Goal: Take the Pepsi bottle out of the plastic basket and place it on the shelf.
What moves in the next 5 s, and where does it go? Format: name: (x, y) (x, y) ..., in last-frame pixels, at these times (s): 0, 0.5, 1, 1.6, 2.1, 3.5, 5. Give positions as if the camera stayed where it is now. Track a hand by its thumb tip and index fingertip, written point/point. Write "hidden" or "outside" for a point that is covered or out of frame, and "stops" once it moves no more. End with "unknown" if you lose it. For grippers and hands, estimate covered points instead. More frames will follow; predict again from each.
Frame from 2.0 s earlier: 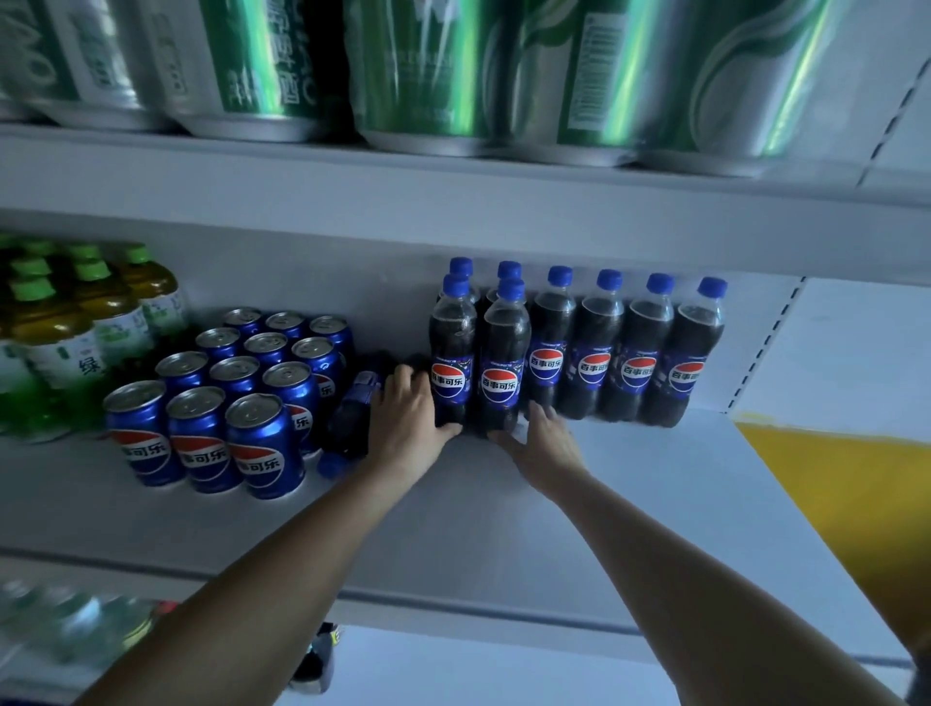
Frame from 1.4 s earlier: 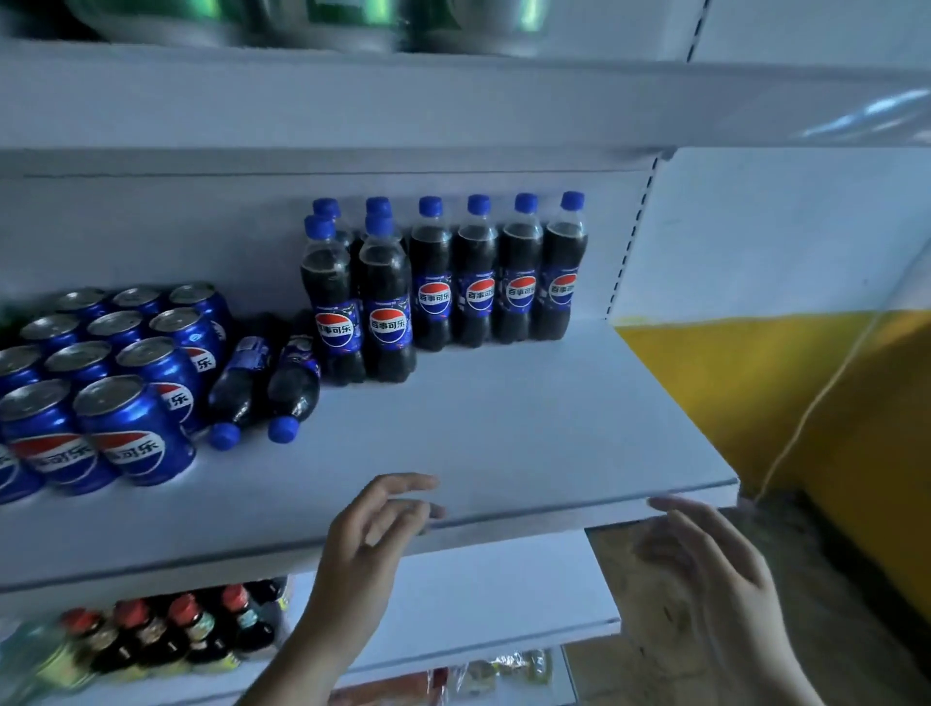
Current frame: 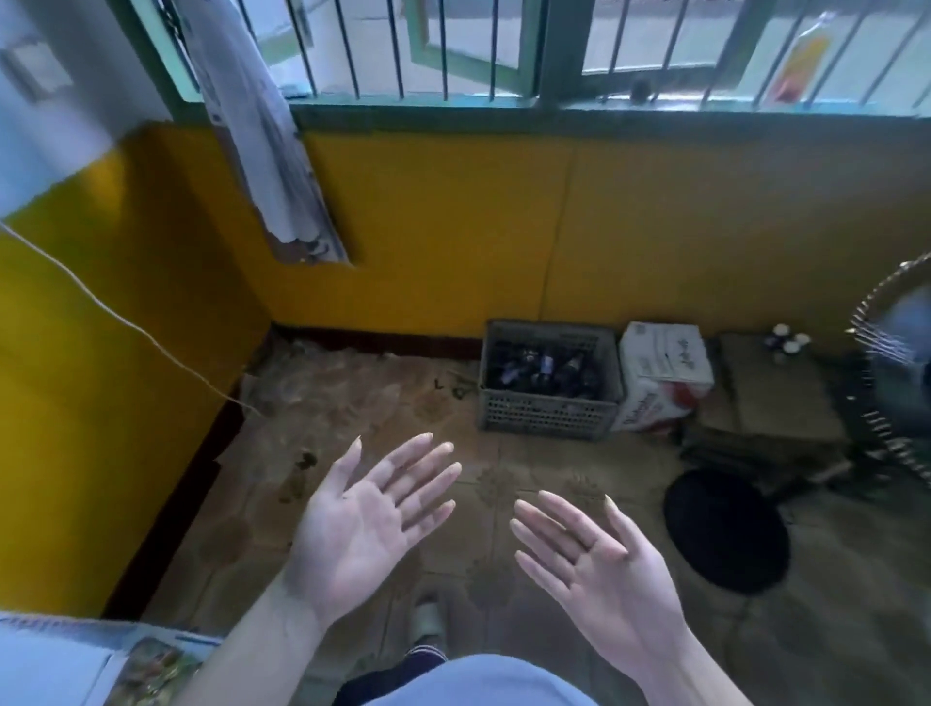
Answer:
Pepsi bottle with blue cap: hidden hidden (546, 362) (546, 362) (546, 362) (535, 356) (466, 178)
Pepsi bottle with blue cap: hidden (569, 367) (569, 367) (569, 367) (569, 367) (573, 363) (538, 178)
left hand: (361, 444)/(421, 441) (395, 311)/(436, 321) (461, 289)/(472, 290) (562, 254)/(571, 256) (534, 344)/(538, 348) (540, 374)/(551, 371) (476, 158)/(476, 195)
right hand: (602, 504)/(545, 506) (542, 369)/(506, 376) (586, 347)/(572, 343) (622, 275)/(611, 274) (595, 340)/(588, 340) (563, 362)/(572, 373) (532, 176)/(536, 203)

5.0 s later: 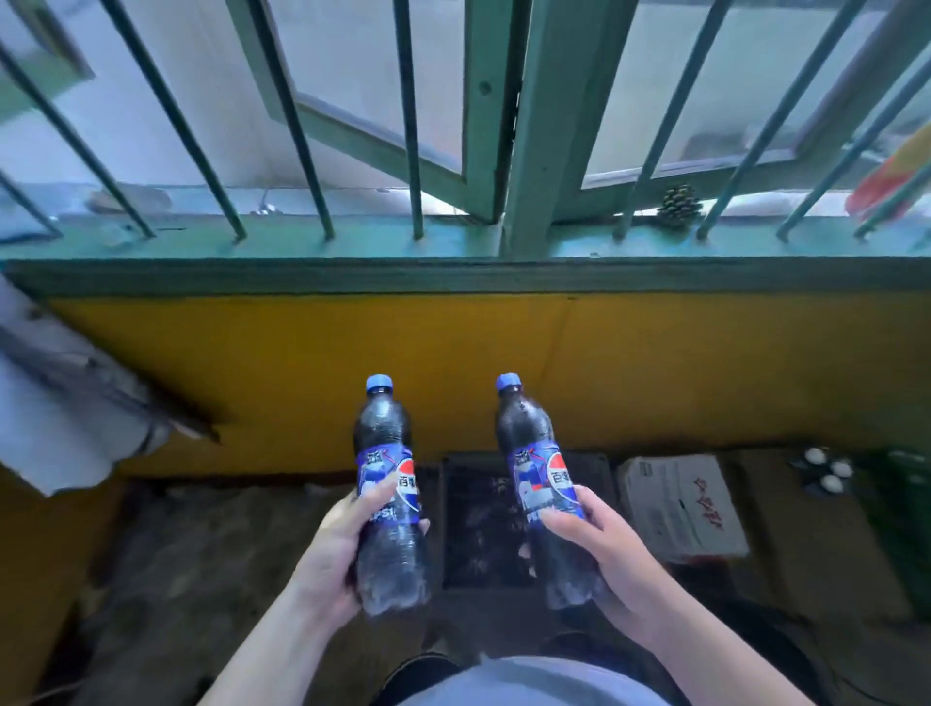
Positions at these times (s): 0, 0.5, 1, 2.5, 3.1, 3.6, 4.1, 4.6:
Pepsi bottle with blue cap: (387, 495) (386, 551) (619, 609) hidden hidden hidden hidden hidden
Pepsi bottle with blue cap: (541, 491) (527, 501) (678, 517) hidden hidden hidden hidden hidden
left hand: (406, 489)/(412, 488) (416, 552)/(426, 526) (655, 604)/(608, 580) unknown
right hand: (536, 525)/(535, 505) (547, 484)/(510, 509) (682, 512)/(631, 497) unknown

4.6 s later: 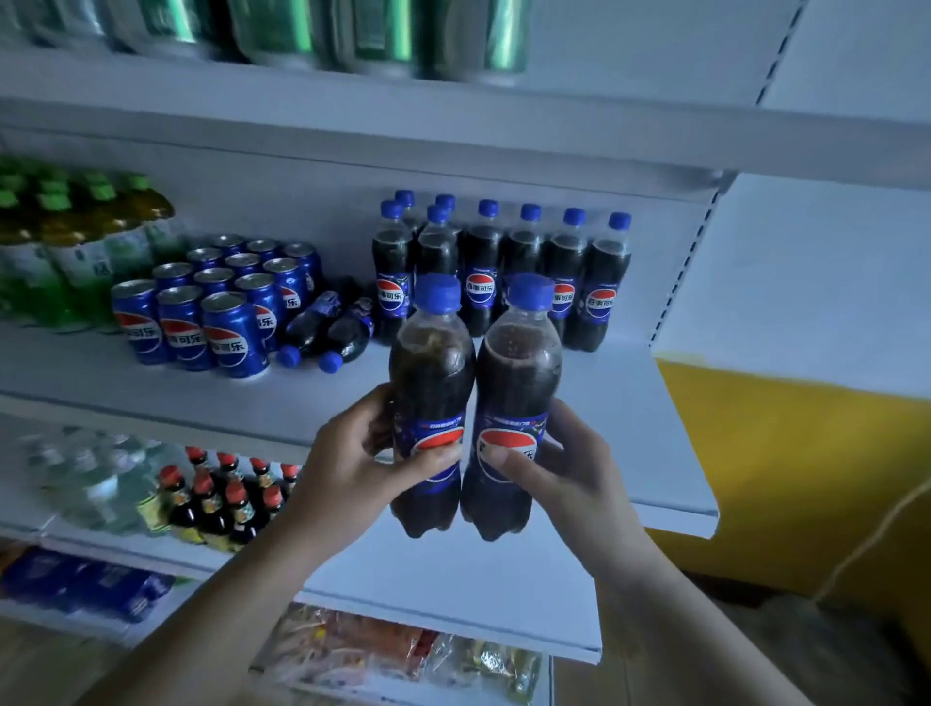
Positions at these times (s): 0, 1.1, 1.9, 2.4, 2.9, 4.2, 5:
Pepsi bottle with blue cap: (431, 408) (454, 350) (465, 327) (472, 299) (478, 288) (474, 276) hidden
Pepsi bottle with blue cap: (514, 409) (493, 339) (501, 318) (504, 299) (510, 280) (514, 281) hidden
left hand: (450, 453)/(437, 410) (456, 410)/(448, 377) (463, 384)/(454, 356) (469, 349)/(435, 344) (482, 337)/(448, 354) (490, 457)/(482, 483) outside
right hand: (494, 446)/(500, 416) (479, 439)/(512, 407) (489, 398)/(520, 385) (496, 361)/(524, 356) (501, 339)/(527, 341) (581, 521)/(564, 507) unknown

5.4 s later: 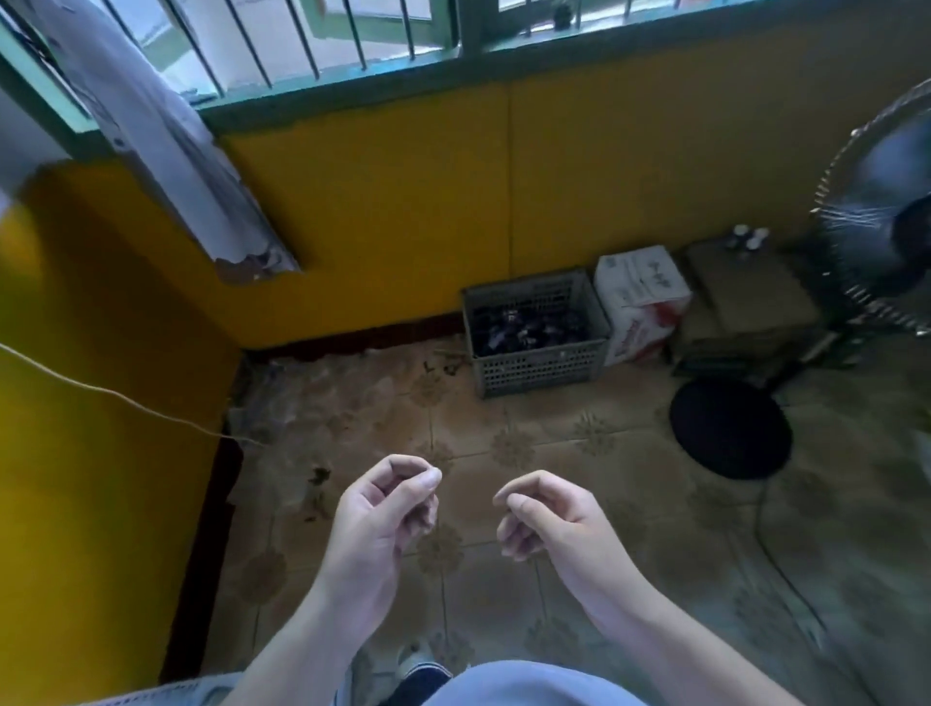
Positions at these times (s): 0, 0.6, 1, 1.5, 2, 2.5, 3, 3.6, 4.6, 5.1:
Pepsi bottle with blue cap: hidden hidden hidden hidden hidden hidden (543, 334) (543, 334) (549, 356) (534, 353)
Pepsi bottle with blue cap: hidden hidden hidden hidden hidden hidden (555, 276) (555, 276) (565, 314) (557, 314)
left hand: (444, 479)/(437, 481) (341, 337)/(339, 339) (363, 310)/(370, 311) (468, 221)/(478, 218) (482, 210)/(487, 205) (467, 194)/(470, 195) (463, 262)/(466, 259) (532, 300)/(535, 298) (548, 366)/(536, 360) (538, 349)/(530, 354)
right hand: (516, 502)/(499, 509) (400, 327)/(386, 331) (436, 295)/(422, 296) (551, 231)/(538, 229) (551, 212)/(544, 213) (541, 211)/(535, 215) (590, 265)/(590, 271) (580, 296)/(576, 298) (561, 320)/(577, 330) (562, 320)/(562, 330)

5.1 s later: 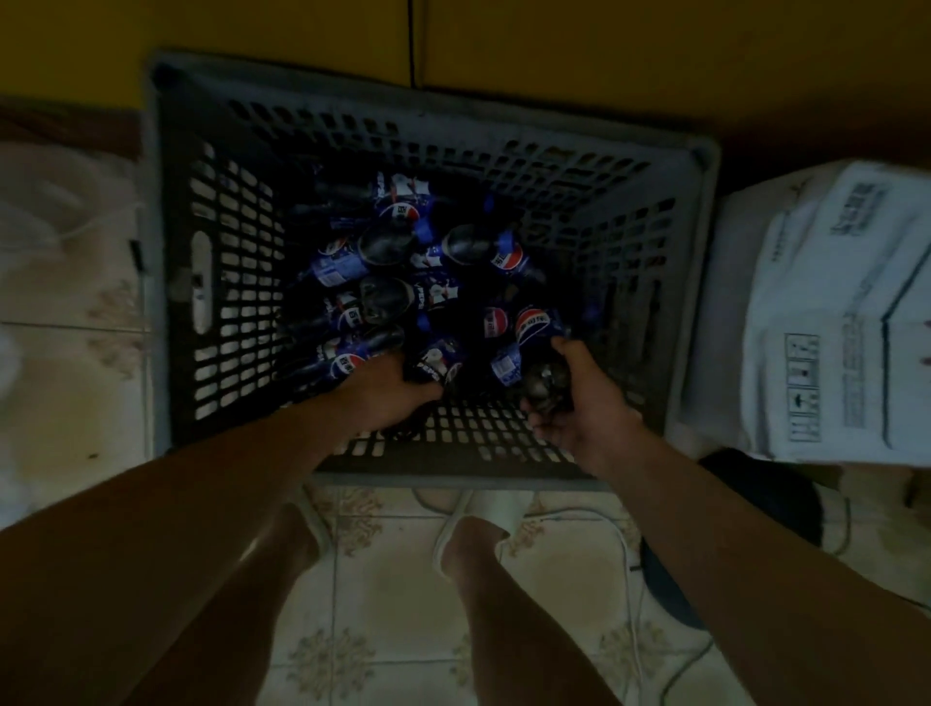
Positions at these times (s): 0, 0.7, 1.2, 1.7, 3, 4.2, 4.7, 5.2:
Pepsi bottle with blue cap: (433, 367) (153, 509) hidden hidden hidden hidden hidden hidden
Pepsi bottle with blue cap: (540, 349) (506, 687) hidden hidden hidden hidden hidden hidden
left hand: (441, 390)/(422, 365) (139, 516)/(149, 549) unknown
right hand: (548, 342)/(531, 375) (526, 618)/(567, 667) unknown

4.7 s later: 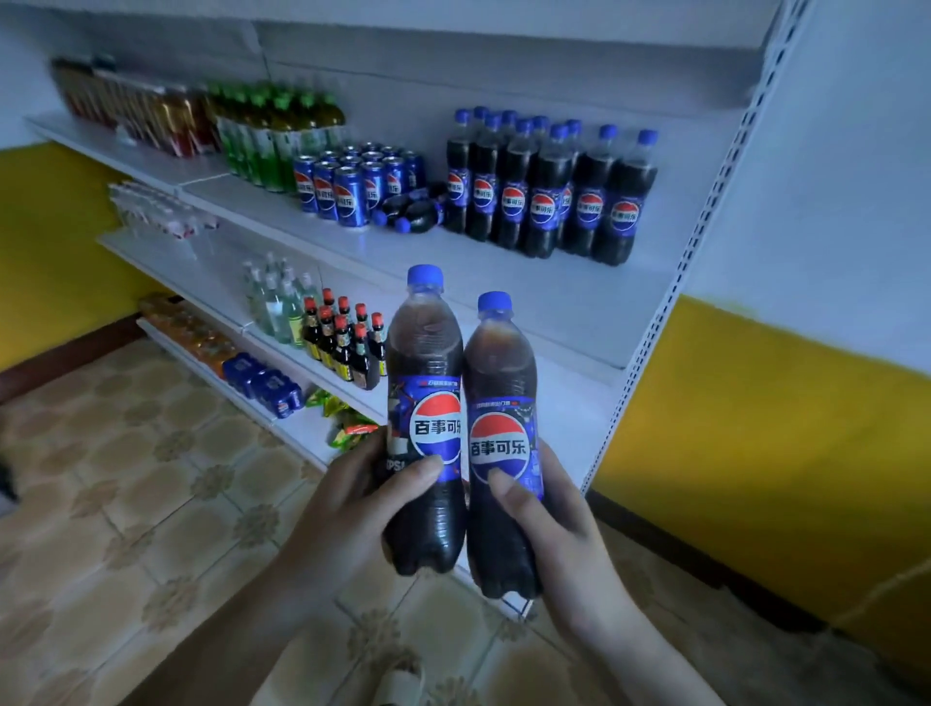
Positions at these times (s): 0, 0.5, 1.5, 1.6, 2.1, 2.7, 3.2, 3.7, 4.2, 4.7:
Pepsi bottle with blue cap: (426, 421) (464, 227) (515, 220) (515, 220) (522, 223) (548, 216) (567, 207) (576, 200) stops
Pepsi bottle with blue cap: (502, 445) (500, 238) (550, 224) (554, 233) (565, 241) (584, 228) (602, 219) (612, 212) (617, 208) (612, 204)
left hand: (437, 470)/(447, 442) (471, 270)/(478, 264) (510, 276)/(525, 255) (510, 280)/(518, 253) (508, 290)/(511, 259) (533, 275)/(533, 247) (553, 261)/(540, 244) (563, 255)/(540, 248) (566, 253)/(536, 254) (530, 277)/(527, 281)
right hand: (497, 471)/(486, 436) (487, 287)/(505, 267) (528, 292)/(551, 260) (525, 309)/(556, 273) (532, 323)/(564, 293) (555, 296)/(585, 280) (576, 281)/(601, 274) (586, 270)/(608, 269) (592, 263)/(612, 267) (604, 291)/(635, 277)

